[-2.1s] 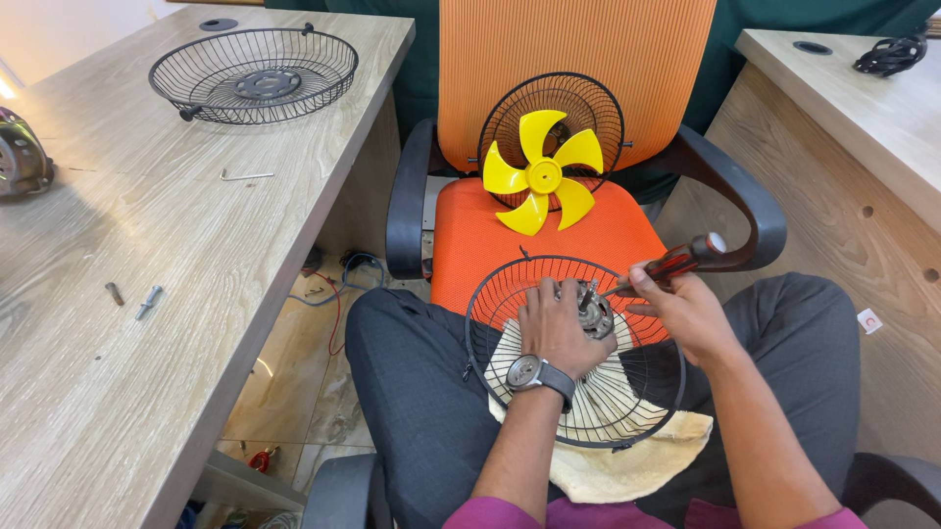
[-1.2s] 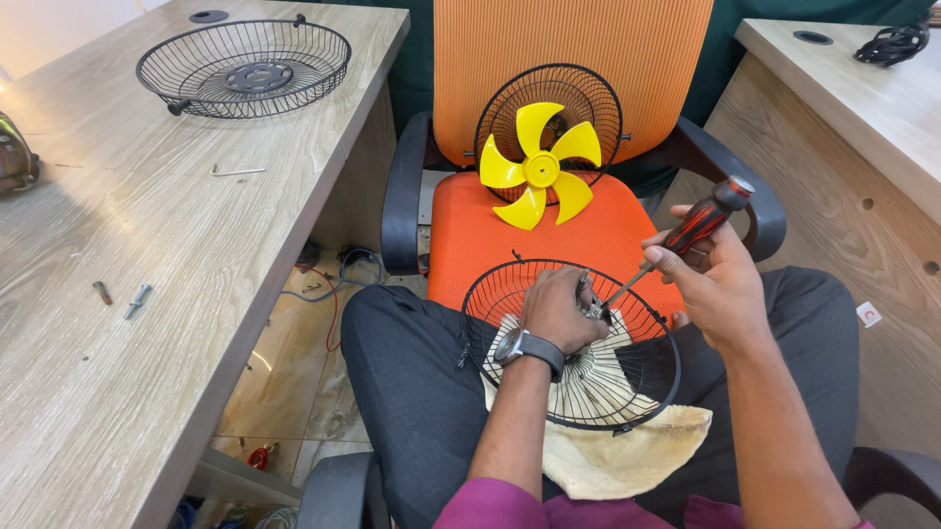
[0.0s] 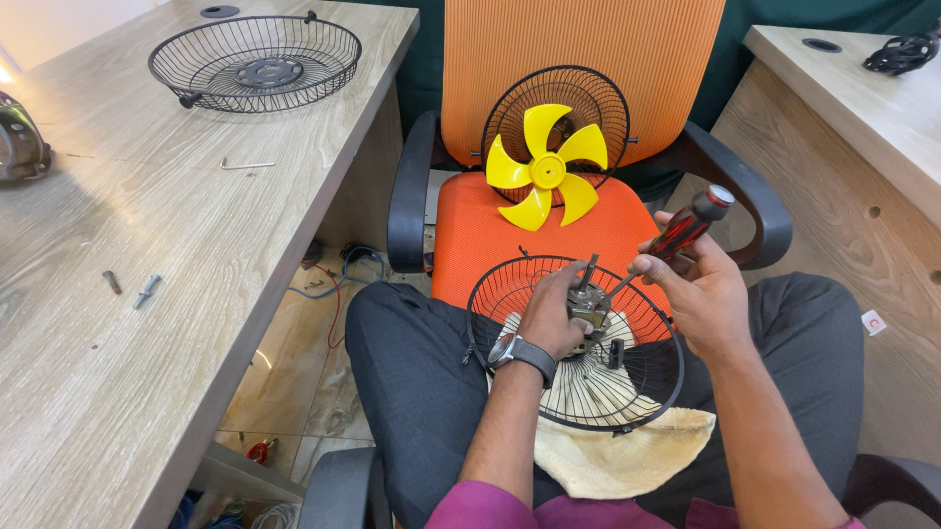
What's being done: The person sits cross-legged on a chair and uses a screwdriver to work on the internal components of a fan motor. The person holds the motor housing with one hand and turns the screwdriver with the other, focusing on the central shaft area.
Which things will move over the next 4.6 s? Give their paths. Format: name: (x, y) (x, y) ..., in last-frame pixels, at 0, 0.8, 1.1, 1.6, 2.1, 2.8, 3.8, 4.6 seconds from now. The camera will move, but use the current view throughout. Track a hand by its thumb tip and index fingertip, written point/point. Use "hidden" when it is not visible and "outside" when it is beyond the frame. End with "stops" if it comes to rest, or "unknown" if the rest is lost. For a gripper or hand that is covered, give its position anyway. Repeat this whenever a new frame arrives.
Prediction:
red and black screwdriver: (668, 244) (641, 218) (639, 220) (654, 229) (645, 227) (650, 229) (659, 234) (662, 233)
left hand: (589, 331)/(583, 265) (602, 315)/(589, 303) (604, 312)/(586, 298) (605, 317)/(590, 302) (614, 327)/(589, 315) (609, 329)/(588, 317) (604, 335)/(589, 317) (611, 338)/(598, 321)
right hand: (643, 262)/(661, 219) (627, 235)/(625, 214) (629, 240)/(623, 219) (639, 242)/(640, 224) (646, 244)/(638, 222) (648, 248)/(641, 224) (637, 257)/(642, 226) (640, 259)/(647, 222)

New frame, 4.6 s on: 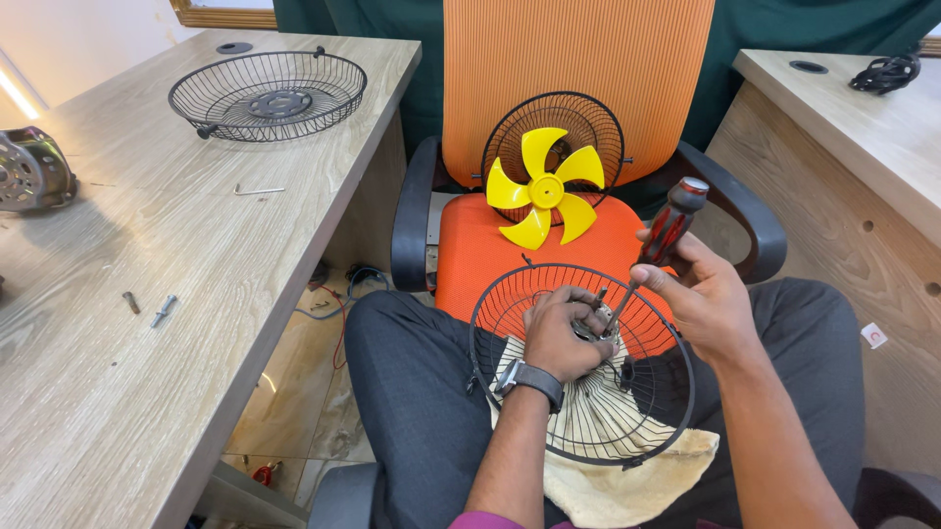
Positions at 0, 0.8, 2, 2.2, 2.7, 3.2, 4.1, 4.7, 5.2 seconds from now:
right hand: (635, 275)/(641, 239) (635, 270)/(636, 235) (643, 269)/(637, 242) (641, 266)/(633, 242) (653, 265)/(644, 241) stops

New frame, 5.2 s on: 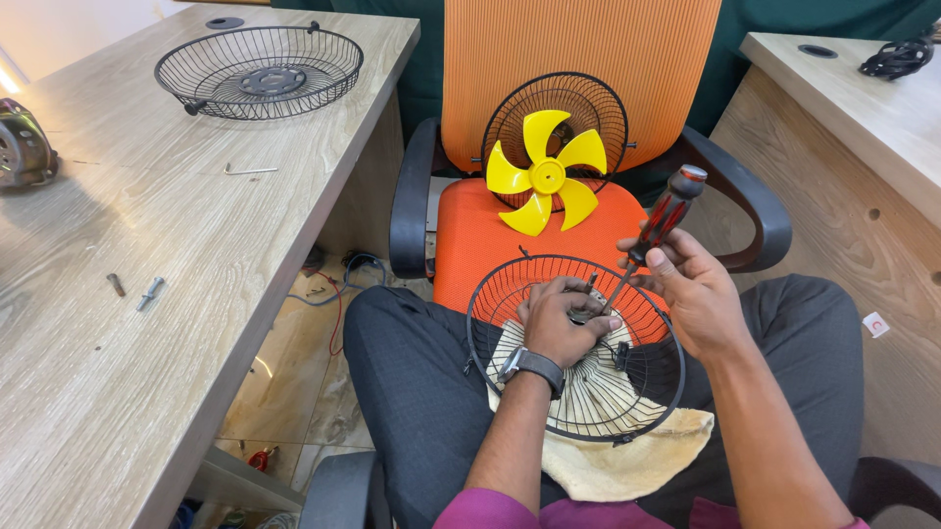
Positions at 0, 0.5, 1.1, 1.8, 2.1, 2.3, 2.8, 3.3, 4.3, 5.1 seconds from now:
red and black screwdriver: (651, 235) (647, 238) (652, 233) (671, 242) (659, 238) (663, 242) (671, 246) (665, 245) (668, 242) (662, 235)

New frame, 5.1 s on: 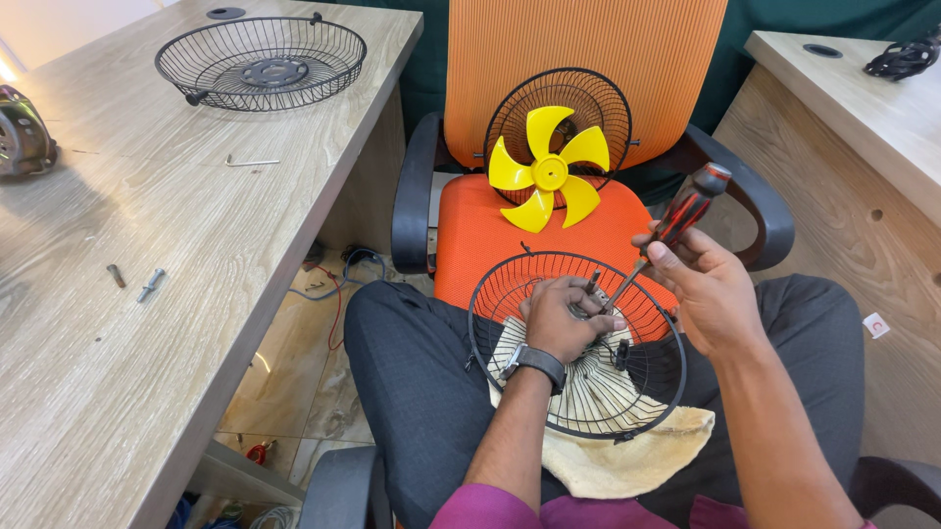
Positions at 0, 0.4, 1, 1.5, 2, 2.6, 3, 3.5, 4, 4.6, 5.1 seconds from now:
red and black screwdriver: (665, 232) (654, 231) (668, 238) (683, 248) (679, 242) (685, 252) (681, 243) (684, 243) (679, 238) (661, 237) (663, 231)
left hand: (624, 330)/(597, 319) (619, 328)/(599, 316) (618, 327)/(599, 314) (620, 328)/(599, 317) (616, 326)/(597, 314) (621, 328)/(597, 315) (625, 325)/(604, 311) (620, 329)/(598, 314) (615, 334)/(597, 312) (590, 342)/(587, 318) (609, 319)/(596, 307)

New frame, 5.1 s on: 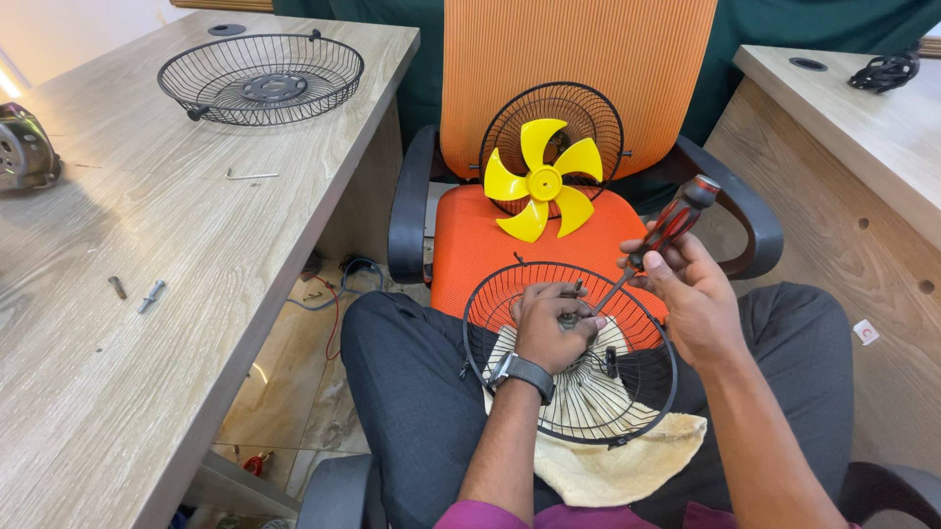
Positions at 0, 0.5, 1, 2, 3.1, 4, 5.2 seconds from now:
right hand: (650, 257)/(646, 229) (640, 262)/(645, 228) (653, 256)/(650, 232) (650, 263)/(646, 228) (639, 265)/(643, 233) (648, 261)/(650, 229) (631, 268)/(638, 233)

